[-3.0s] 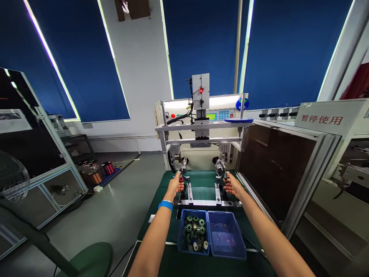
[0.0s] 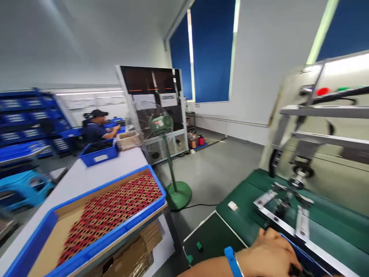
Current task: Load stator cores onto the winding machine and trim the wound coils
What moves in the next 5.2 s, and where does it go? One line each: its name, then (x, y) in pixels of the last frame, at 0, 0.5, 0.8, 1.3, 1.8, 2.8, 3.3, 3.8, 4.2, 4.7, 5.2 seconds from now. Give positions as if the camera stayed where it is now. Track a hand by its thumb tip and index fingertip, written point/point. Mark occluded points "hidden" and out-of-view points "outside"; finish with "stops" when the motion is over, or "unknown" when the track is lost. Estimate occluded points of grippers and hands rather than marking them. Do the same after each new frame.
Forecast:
green stator core: hidden hidden outside (335, 269) outside outside outside outside outside outside outside
green stator core: hidden hidden (291, 249) (298, 252) (294, 248) (297, 248) (299, 252) (297, 255) (288, 188) stops
left hand: outside/(294, 270) (292, 261)/(295, 253) (289, 249)/(290, 241) (301, 250)/(299, 251) (308, 256)/(291, 250) (309, 259)/(296, 243) (307, 268)/(301, 250) (303, 263)/(304, 244) (289, 194)/(288, 187) (290, 191)/(285, 187) (291, 194)/(289, 189)

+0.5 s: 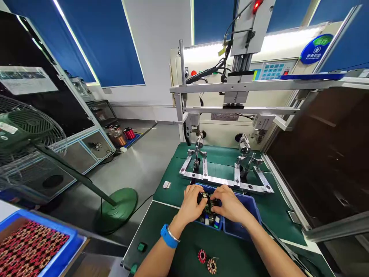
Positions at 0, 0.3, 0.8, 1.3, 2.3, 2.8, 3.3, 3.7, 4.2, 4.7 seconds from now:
green stator core: hidden (212, 202) (206, 200) (211, 202) (251, 157) (251, 159) stops
green stator core: hidden (200, 194) (200, 196) (199, 195) (201, 192) (203, 193) (202, 196) (194, 154) stops
left hand: (203, 200)/(203, 194) (200, 194)/(200, 188) (200, 194)/(202, 194) (204, 194)/(200, 195) (206, 194)/(202, 188) (207, 199)/(205, 190) (205, 199)/(205, 185) (195, 157)/(194, 152) (197, 154)/(195, 152) (198, 156)/(196, 153)
right hand: (213, 210)/(210, 202) (210, 209)/(210, 200) (207, 205)/(210, 198) (209, 202)/(204, 197) (245, 160)/(250, 159) (247, 163)/(247, 160) (245, 163)/(247, 161) (245, 163)/(247, 160) (244, 162)/(247, 160) (247, 163)/(251, 160)

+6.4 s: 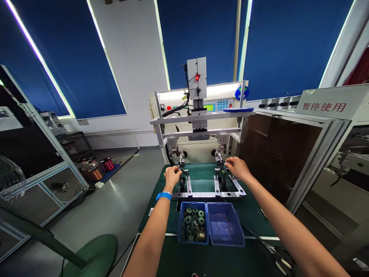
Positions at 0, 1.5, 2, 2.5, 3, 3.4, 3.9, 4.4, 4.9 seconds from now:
copper wound stator: outside outside outside outside (211, 241) (196, 230) (200, 231) (187, 216) (196, 220)
small white and blue cap: hidden hidden hidden outside (213, 240) (201, 226) (204, 228) (204, 217) hidden
left hand: (180, 172)/(178, 171) (181, 177)/(179, 172) (124, 276)/(123, 263) (144, 253)/(135, 238) (202, 223)/(201, 213) (198, 222)/(197, 220) (200, 222)/(199, 225) (188, 209)/(187, 211) (195, 216)/(195, 215)
right hand: (225, 165)/(225, 164) (223, 174)/(224, 171) unknown

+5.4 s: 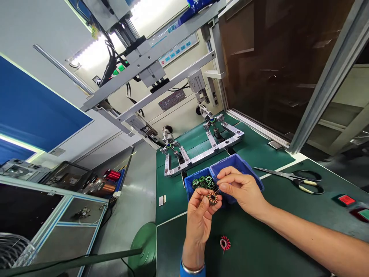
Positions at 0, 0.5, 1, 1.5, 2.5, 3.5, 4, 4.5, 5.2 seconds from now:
copper wound stator: (213, 198) (212, 202) (217, 205) (221, 211) hidden (215, 201) (224, 202) (227, 199) (216, 215)
black-handled scissors: (294, 178) (294, 178) (294, 178) (294, 178) (294, 178) (273, 190) (261, 197) (256, 195) (299, 185)
left hand: (207, 197)/(208, 193) (208, 197)/(211, 193) (212, 204)/(211, 194) (218, 206)/(224, 206) (226, 203)/(227, 213) (212, 196)/(214, 199) (228, 190)/(226, 195) (234, 188)/(230, 192) (204, 221)/(205, 231)
right hand: (220, 185)/(218, 184) (216, 200)/(208, 194) (216, 193)/(217, 203) (215, 194)/(217, 203) (218, 190)/(221, 200) unknown

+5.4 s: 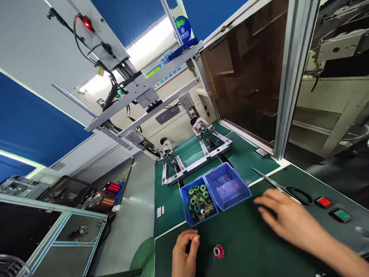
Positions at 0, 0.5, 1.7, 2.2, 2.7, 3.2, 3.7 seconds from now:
red wound stator: (219, 251) (210, 228) (199, 205) (192, 205) (205, 210) (205, 215) (206, 214)
copper wound stator: (206, 228) (199, 241) (199, 241) (199, 241) hidden hidden hidden
small white cap: (217, 251) (211, 226) (211, 189) hidden hidden hidden hidden
left hand: (197, 234)/(199, 242) (198, 228)/(198, 218) (199, 205)/(201, 201) (188, 203)/(191, 200) (202, 209)/(202, 205) (202, 213)/(204, 206) (204, 218)/(204, 206)
right hand: (262, 211)/(254, 205) (212, 237)/(207, 228) (214, 190)/(209, 190) (209, 202)/(204, 200) (208, 197)/(206, 200) (204, 210)/(200, 213) (203, 206)/(203, 214)

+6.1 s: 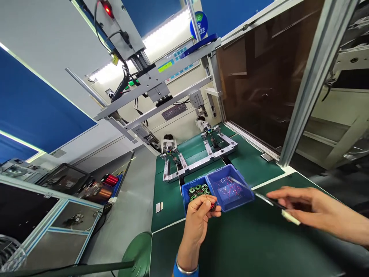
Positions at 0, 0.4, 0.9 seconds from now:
red wound stator: (213, 206) (218, 208) (222, 205)
black-handled scissors: (278, 198) (246, 203) (250, 201)
left hand: (211, 200)/(214, 202) (223, 197)/(221, 203) (229, 196)/(223, 201)

